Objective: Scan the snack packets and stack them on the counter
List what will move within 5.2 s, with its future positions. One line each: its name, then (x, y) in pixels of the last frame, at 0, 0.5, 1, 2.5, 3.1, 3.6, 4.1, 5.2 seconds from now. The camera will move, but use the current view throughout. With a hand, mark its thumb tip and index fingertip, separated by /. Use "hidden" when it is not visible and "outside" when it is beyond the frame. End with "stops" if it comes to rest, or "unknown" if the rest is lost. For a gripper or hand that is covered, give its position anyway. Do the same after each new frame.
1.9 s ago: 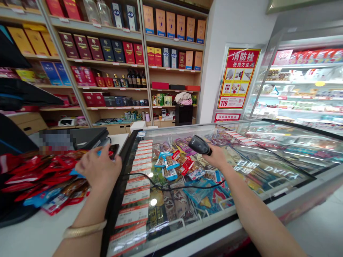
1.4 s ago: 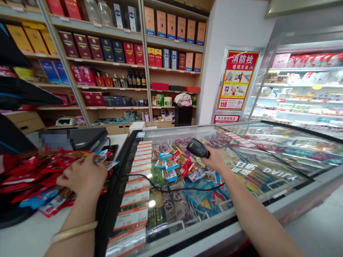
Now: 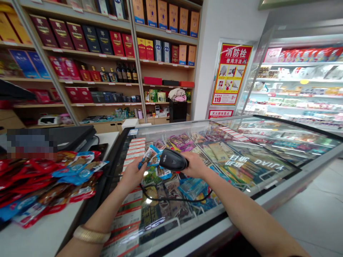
black barcode scanner: (173, 161) (186, 146) (196, 140) (187, 147) (181, 154) (180, 153) (194, 141) (191, 144)
blue snack packet: (148, 156) (149, 154) (160, 154) (160, 155) hidden hidden hidden hidden
blue snack packet: (74, 166) (74, 166) (74, 166) (124, 146) (153, 152) (154, 152) (165, 160) (168, 168)
blue snack packet: (90, 170) (90, 170) (90, 170) (90, 170) (90, 170) (90, 170) (90, 170) (108, 166)
left hand: (147, 163)/(151, 159) (147, 162)/(151, 154) (162, 165)/(162, 153) (125, 150)/(125, 145) (149, 160)/(151, 153) (149, 161)/(150, 153) (167, 168)/(169, 154) (105, 164)/(106, 157)
right hand: (177, 168)/(177, 164) (189, 156)/(188, 151) (198, 149)/(198, 144) (188, 156)/(189, 153) (185, 163)/(183, 158) (186, 162)/(184, 157) (197, 150)/(196, 145) (195, 152)/(193, 147)

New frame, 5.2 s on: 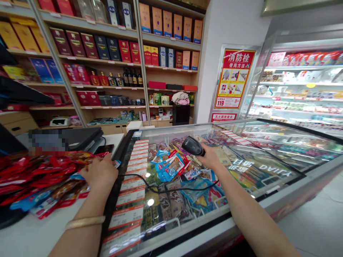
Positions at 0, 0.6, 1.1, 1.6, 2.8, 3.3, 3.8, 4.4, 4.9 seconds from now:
black barcode scanner: (193, 146) (191, 148) (181, 161) (176, 164) (195, 144) (193, 147) (191, 148) (180, 162) (174, 167)
blue snack packet: (114, 165) (129, 155) (135, 160) (148, 164) (171, 172) stops
red snack packet: hidden hidden hidden hidden hidden hidden (127, 143) (148, 157) (150, 160)
left hand: (111, 163)/(112, 157) (126, 155)/(126, 149) (137, 160)/(143, 150) (149, 161)/(156, 154) (126, 158)/(126, 154) unknown
right hand: (196, 155)/(195, 150) (193, 157)/(192, 152) (184, 168)/(182, 163) (180, 171)/(179, 166) (199, 153)/(197, 148) (196, 155)/(194, 150) (193, 156)/(193, 153) (184, 169)/(182, 163) (181, 174)/(177, 168)

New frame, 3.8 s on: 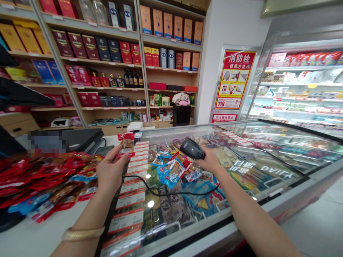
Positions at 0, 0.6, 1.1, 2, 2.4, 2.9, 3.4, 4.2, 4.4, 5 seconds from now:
black barcode scanner: (192, 149) (181, 164) (175, 169) (199, 143) (197, 144) (195, 147) (193, 148) (190, 149) (190, 150) (181, 160)
red snack packet: (127, 144) (149, 159) (151, 162) (163, 162) (181, 169) (181, 169) (181, 169) hidden hidden hidden
red snack packet: hidden hidden hidden hidden (93, 160) (92, 162) (126, 182) (131, 226) (135, 208) (143, 154)
left hand: (129, 153)/(123, 145) (147, 159)/(141, 151) (149, 157)/(146, 154) (166, 166)/(165, 157) (141, 159)/(140, 152) (112, 170)/(108, 172) (115, 155)/(113, 147) (124, 226)/(131, 211) (132, 208)/(137, 194) (143, 157)/(137, 156)
right hand: (194, 158)/(194, 155) (185, 171)/(183, 165) (182, 176)/(178, 169) (201, 152)/(200, 148) (200, 154)/(199, 150) (199, 156)/(198, 152) (196, 157)/(195, 151) (194, 159)/(192, 155) (192, 159)/(191, 154) (186, 168)/(183, 160)

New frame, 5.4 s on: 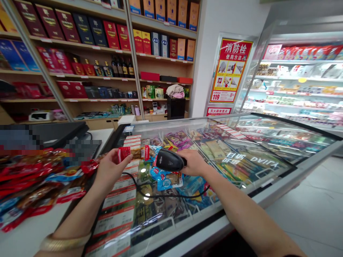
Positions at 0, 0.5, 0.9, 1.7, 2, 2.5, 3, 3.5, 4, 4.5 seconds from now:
black barcode scanner: (170, 161) (178, 150) (190, 140) (186, 144) (185, 145) (178, 151) (175, 155) (175, 155) (193, 137) (193, 138)
red snack packet: (134, 153) (133, 153) (161, 150) (158, 153) (158, 153) hidden hidden hidden hidden hidden
red snack packet: (92, 165) (92, 165) (92, 165) (109, 157) (107, 143) (140, 157) (147, 149) (148, 149) (164, 145) (167, 151)
left hand: (134, 155)/(128, 155) (135, 153)/(128, 153) (161, 150)/(158, 150) (112, 161)/(108, 163) (114, 146)/(114, 149) (143, 150)/(145, 148) (153, 154)/(152, 149) (154, 154)/(153, 150) (161, 148)/(161, 141) (164, 150)/(162, 143)
right hand: (176, 168)/(173, 160) (182, 159)/(180, 152) (193, 149)/(191, 144) (189, 152)/(189, 149) (188, 153)/(188, 150) (182, 159)/(180, 154) (178, 163)/(175, 155) (177, 163)/(176, 157) (196, 146)/(195, 141) (196, 148)/(196, 143)

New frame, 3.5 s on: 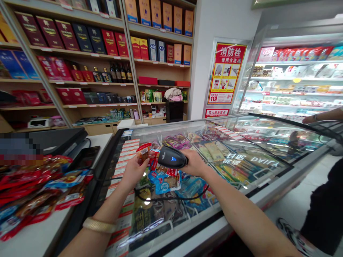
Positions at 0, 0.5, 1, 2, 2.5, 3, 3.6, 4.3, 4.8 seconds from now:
black barcode scanner: (173, 158) (191, 139) (191, 141) (184, 146) (182, 147) (181, 148) (168, 164) (188, 142) (185, 145)
red snack packet: (146, 153) (162, 149) (165, 154) (154, 157) (154, 157) (154, 157) hidden hidden hidden
blue snack packet: (67, 180) (67, 180) (67, 180) (85, 174) (79, 169) (129, 152) (141, 156) (153, 148) hidden
left hand: (152, 158)/(151, 154) (159, 152)/(159, 144) (162, 154)/(160, 147) (90, 173)/(86, 167) (78, 166)/(75, 164) (123, 151)/(127, 150) (135, 156)/(139, 154) (149, 152)/(153, 147) (137, 156)/(139, 147)
right hand: (175, 166)/(174, 160) (194, 149)/(192, 143) (194, 150)/(194, 145) (187, 154)/(187, 151) (187, 155)/(186, 151) (184, 156)/(183, 152) (174, 172)/(170, 164) (192, 151)/(191, 147) (190, 153)/(188, 148)

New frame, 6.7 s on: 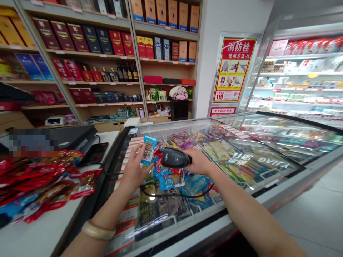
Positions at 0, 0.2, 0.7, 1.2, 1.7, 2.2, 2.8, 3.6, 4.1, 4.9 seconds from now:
black barcode scanner: (175, 158) (175, 159) (189, 142) (191, 143) (189, 145) (187, 146) (186, 147) (177, 159) (175, 162) (187, 143)
blue snack packet: (148, 150) (148, 150) (152, 155) (146, 162) (144, 169) (144, 169) (144, 169) (144, 169) (144, 169) hidden
red snack packet: (86, 183) (86, 183) (86, 183) (86, 183) (87, 182) (88, 178) (99, 158) (135, 163) (132, 157) (150, 158)
left hand: (151, 162)/(147, 143) (151, 162)/(147, 144) (156, 163)/(150, 149) (150, 162)/(145, 153) (94, 172)/(85, 172) (100, 172)/(90, 172) (105, 154)/(102, 152) (132, 158)/(137, 152) (129, 156)/(131, 148) (149, 158)/(148, 151)
right hand: (179, 167)/(178, 161) (179, 167)/(177, 161) (194, 152)/(192, 148) (195, 152)/(192, 146) (194, 153)/(193, 150) (192, 155)/(190, 152) (190, 155)/(188, 151) (182, 167)/(177, 160) (180, 169)/(176, 163) (191, 152)/(191, 149)

